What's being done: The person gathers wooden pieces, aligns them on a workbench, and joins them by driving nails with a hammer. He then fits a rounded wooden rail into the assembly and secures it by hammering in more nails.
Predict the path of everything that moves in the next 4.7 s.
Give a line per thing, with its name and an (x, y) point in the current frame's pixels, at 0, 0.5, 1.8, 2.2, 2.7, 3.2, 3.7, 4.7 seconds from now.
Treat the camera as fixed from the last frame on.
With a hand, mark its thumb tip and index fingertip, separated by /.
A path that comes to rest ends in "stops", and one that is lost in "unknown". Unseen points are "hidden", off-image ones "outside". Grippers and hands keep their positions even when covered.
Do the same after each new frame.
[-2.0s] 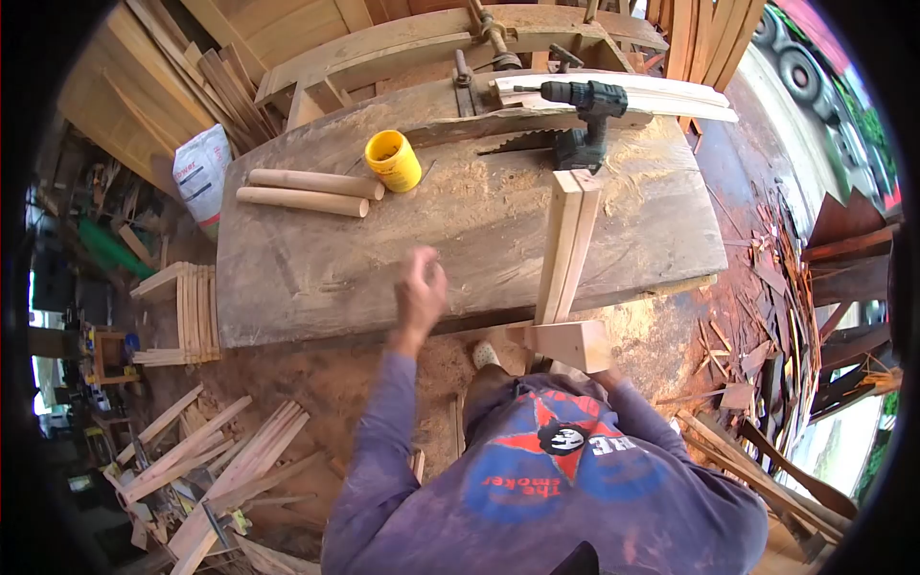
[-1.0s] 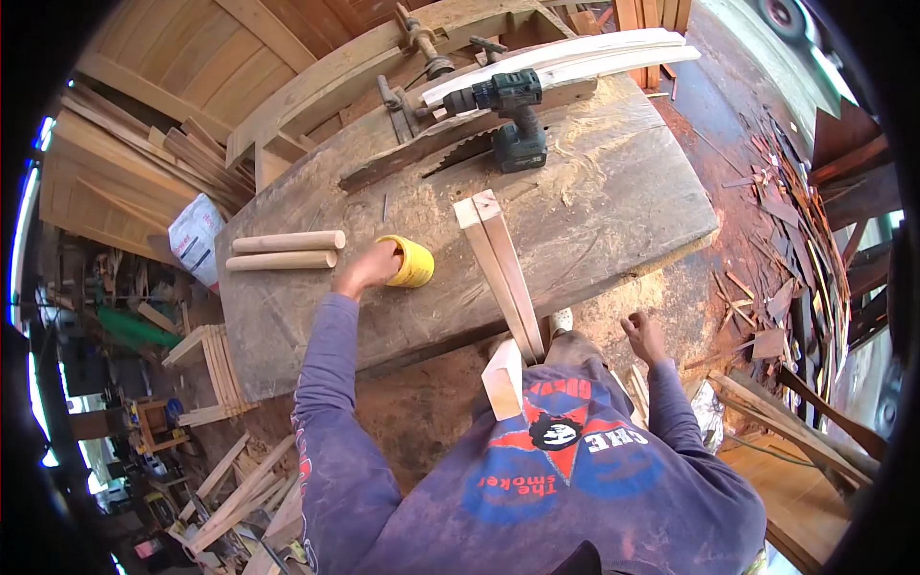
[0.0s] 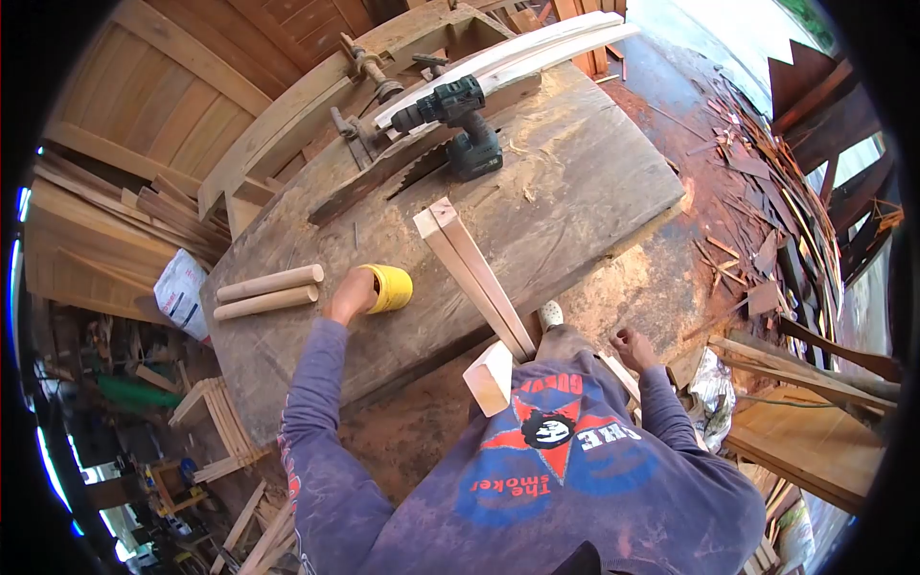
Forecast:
tapered wooden leg piece: (489, 378) (489, 378) (489, 378) (489, 378) (489, 378) (489, 378) (492, 363) (497, 360)
tapered wooden leg piece: (510, 49) (510, 49) (510, 49) (510, 49) (488, 59) outside (721, 128) (393, 532)
bunch of long nails: hidden (349, 279) (564, 143) (561, 150) stops
left hand: (370, 282)/(372, 276) (338, 291)/(335, 295) (360, 324)/(364, 317) (486, 452)/(473, 451) (520, 406)/(497, 408) (500, 364)/(468, 349) (484, 403)/(458, 366) outside/(301, 534)
right hand: (612, 334)/(620, 334) (607, 315)/(615, 314) (568, 154)/(561, 141) (523, 86)/(516, 76) (476, 79)/(468, 56) outside (700, 292)/(712, 178) (487, 487)/(470, 467)

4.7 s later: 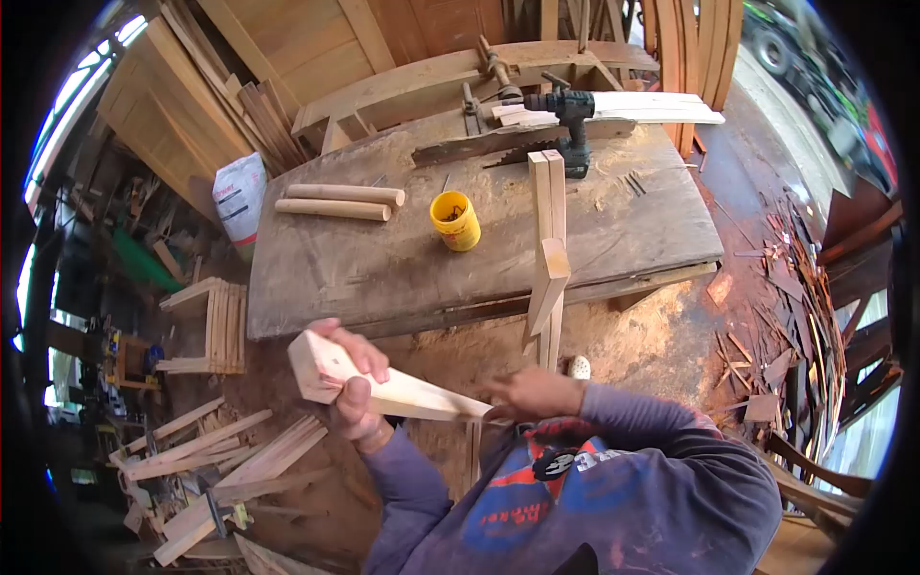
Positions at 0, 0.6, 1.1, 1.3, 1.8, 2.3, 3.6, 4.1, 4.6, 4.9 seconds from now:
tapered wooden leg piece: (548, 286) (548, 286) (548, 286) (548, 286) (548, 286) (548, 286) (548, 301) (530, 306) stops
tapered wooden leg piece: (395, 391) (412, 319) (370, 357) (351, 352) (375, 349) (499, 291) (533, 275) (532, 268) (527, 274) (524, 274)
left hand: (348, 375)/(319, 316) (405, 352)/(388, 293) (381, 369)/(371, 318) (361, 362)/(351, 317) (395, 363)/(384, 309) (530, 313)/(515, 257) (564, 296)/(552, 237) (567, 299)/(551, 242) (562, 299)/(545, 241) (558, 300)/(543, 243)
right hand: (493, 410)/(484, 386) (546, 174)/(540, 166) (450, 210)/(453, 208) (457, 214)/(463, 211) (445, 199)/(449, 195) (637, 224)/(631, 231) (615, 244)/(610, 253) (614, 251)/(606, 252) (616, 277)/(614, 268) (614, 261)/(612, 264)

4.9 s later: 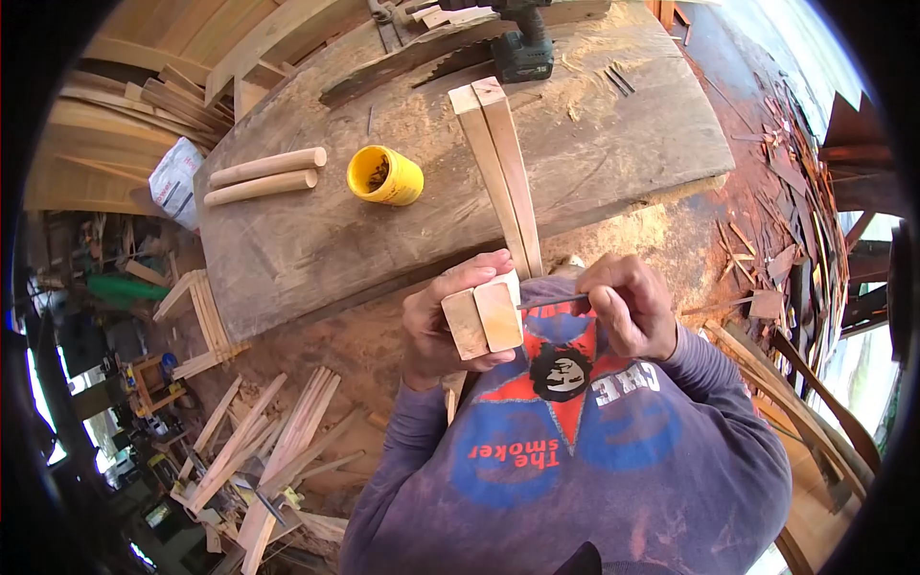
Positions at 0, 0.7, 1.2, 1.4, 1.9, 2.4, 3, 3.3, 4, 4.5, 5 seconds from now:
tapered wooden leg piece: (499, 308) (504, 313) (508, 311) (516, 310) (554, 294) (563, 292) (562, 295) (544, 299) (526, 299) (558, 294) (540, 276)
tapered wooden leg piece: (464, 323) (470, 324) (474, 324) (477, 326) (428, 351) (420, 346) (431, 322) (432, 312) (445, 309) (435, 324) (415, 333)
rounded wooden rail: (267, 167) (267, 167) (267, 167) (267, 167) (267, 167) (267, 167) (267, 167) (270, 165) (262, 197) (285, 397) (318, 328)
left hand: (515, 361)/(487, 267) (520, 357)/(497, 272) (523, 353)/(501, 267) (525, 352)/(503, 270) (518, 356)/(489, 278) (500, 342)/(472, 276) (377, 308)/(369, 228) (288, 177)/(276, 159) (268, 208)/(253, 187) (219, 545)/(203, 532) (224, 424)/(225, 415)
right hand: (599, 288)/(596, 290) (582, 287)/(583, 295) (554, 279)/(571, 324) (542, 283)/(559, 328) (542, 303)/(543, 291) (562, 292)/(563, 278) (547, 297)/(549, 286) (547, 305)/(552, 287) (534, 302)/(538, 291) (550, 305)/(554, 283) (542, 296)/(545, 278)

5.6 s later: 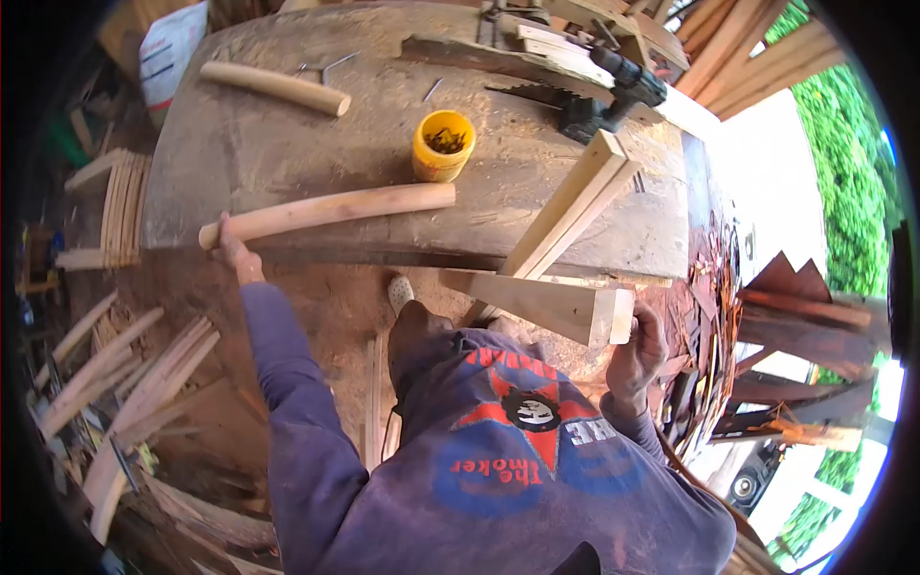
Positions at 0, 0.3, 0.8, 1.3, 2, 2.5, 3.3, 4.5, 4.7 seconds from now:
tapered wooden leg piece: (620, 315) (640, 303) (584, 326) (584, 308) stops
tapered wooden leg piece: (549, 306) (600, 298) (548, 311) (550, 303) stops
rounded wooden rail: (328, 208) (337, 199) (327, 188) stops
orange-handled claw hammer: hidden hidden hidden hidden hidden (267, 562) (267, 548) (480, 477) (605, 447)
left hand: (221, 209)/(221, 216) (295, 182)/(259, 170) (437, 223)/(443, 186) (443, 208)/(459, 170) (403, 390)/(371, 379) (323, 442)/(309, 446) (289, 535)/(289, 536) (353, 392)/(371, 380) (376, 300)/(391, 292)
right hand: (628, 316)/(622, 306) (617, 314)/(616, 307) (600, 350)/(618, 329) (533, 388)/(534, 388) (548, 332)/(546, 313) (475, 377)/(474, 356) (407, 389)/(416, 373) (482, 431)/(479, 407) (562, 424)/(567, 406)

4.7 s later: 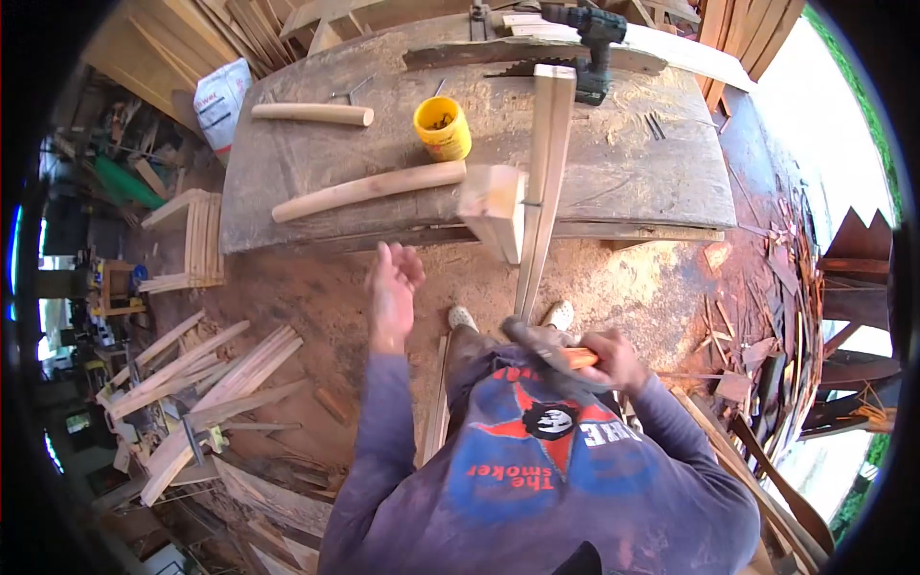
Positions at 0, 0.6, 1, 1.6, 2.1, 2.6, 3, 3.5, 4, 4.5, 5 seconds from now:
tapered wooden leg piece: (505, 208) (505, 208) (505, 208) (505, 208) (505, 208) (572, 250) (564, 242) (540, 222) (516, 221) (538, 221) (522, 217)
tapered wooden leg piece: (479, 206) (479, 206) (479, 206) (479, 206) (479, 206) (498, 201) (511, 200) (512, 192) (525, 195) (542, 200) (521, 193)
rounded wooden rail: (368, 187) (369, 190) (352, 206) (346, 195) (360, 191) (352, 196) (351, 202) (344, 209) (349, 206) (364, 212) (346, 220)
orange-handled claw hammer: (575, 358) (628, 310) (584, 268) (607, 295) (584, 282) (592, 262) (598, 264) (601, 263) (682, 284) (660, 259) (728, 272)
left hand: (380, 246)/(399, 244) (363, 172)/(370, 176) (312, 181)/(321, 186) (293, 173)/(302, 175) (307, 166)/(314, 169) (287, 168)/(293, 167) (281, 176)/(285, 174) (263, 193)/(270, 194) (270, 187)/(279, 190) (280, 191)/(289, 195) (272, 202)/(282, 206)
right hand: (574, 368)/(586, 352) (606, 325)/(613, 308) (594, 306)/(588, 312) (613, 317)/(607, 324) (598, 308)/(592, 318) (603, 304)/(594, 312) (601, 308)/(587, 317) (588, 302)/(576, 312) (650, 302)/(649, 291) (607, 302)/(616, 289) (709, 276)/(712, 271)

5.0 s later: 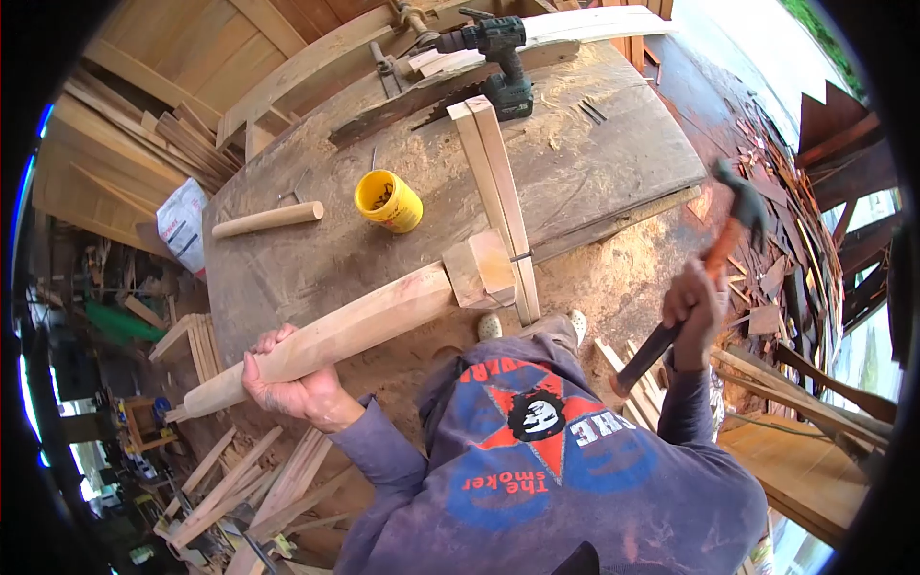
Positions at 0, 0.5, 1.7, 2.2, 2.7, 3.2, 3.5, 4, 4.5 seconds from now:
tapered wooden leg piece: (493, 264) (491, 271) hidden (531, 294) (500, 309) (503, 302) (509, 296) (497, 298) (514, 297)
tapered wooden leg piece: (464, 276) (463, 283) hidden (496, 308) (477, 321) (479, 314) (477, 309) (460, 308) (482, 310)
rounded wooden rail: (319, 342) (318, 344) hidden (309, 331) (296, 322) (297, 322) (293, 322) (287, 325) (294, 325)
orange-handled claw hammer: (714, 262) (589, 309) hidden (661, 335) (738, 313) (717, 312) (734, 320) (564, 337) (683, 340)
right hand: (698, 260)/(699, 252) (568, 338)/(581, 329) unknown

